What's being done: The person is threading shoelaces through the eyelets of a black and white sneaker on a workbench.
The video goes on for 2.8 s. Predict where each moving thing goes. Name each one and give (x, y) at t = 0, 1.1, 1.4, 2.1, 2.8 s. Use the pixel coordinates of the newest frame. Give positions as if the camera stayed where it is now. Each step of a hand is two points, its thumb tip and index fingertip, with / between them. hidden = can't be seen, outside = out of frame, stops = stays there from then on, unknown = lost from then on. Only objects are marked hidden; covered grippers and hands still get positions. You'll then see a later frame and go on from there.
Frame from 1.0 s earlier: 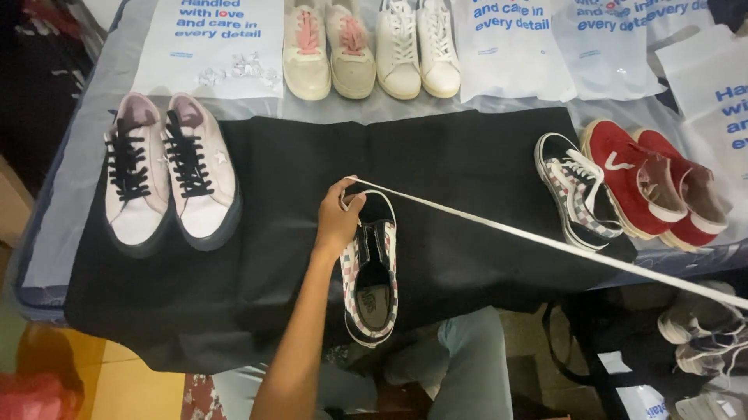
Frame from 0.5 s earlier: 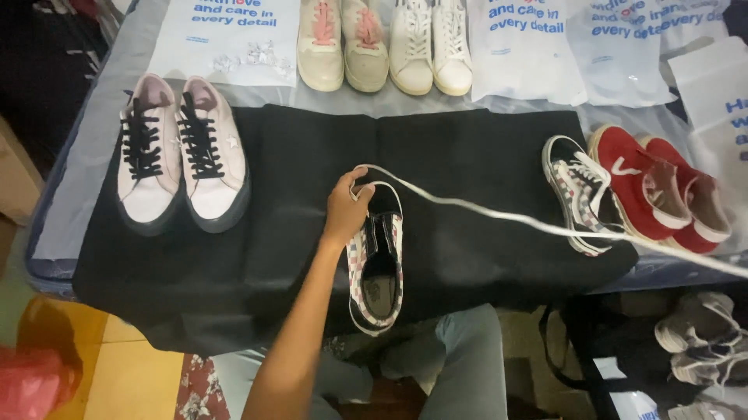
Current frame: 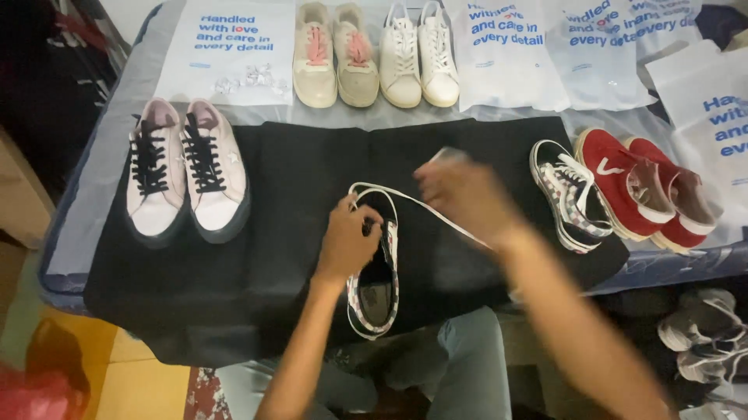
white shoelace: (430, 210) (468, 217) stops
black and white checkered sneaker: (374, 265) (390, 259) stops
right hand: (431, 175)/(428, 186) (396, 207)/(403, 206) (398, 207)/(401, 204) (405, 209)/(401, 206) (406, 213)/(403, 210)

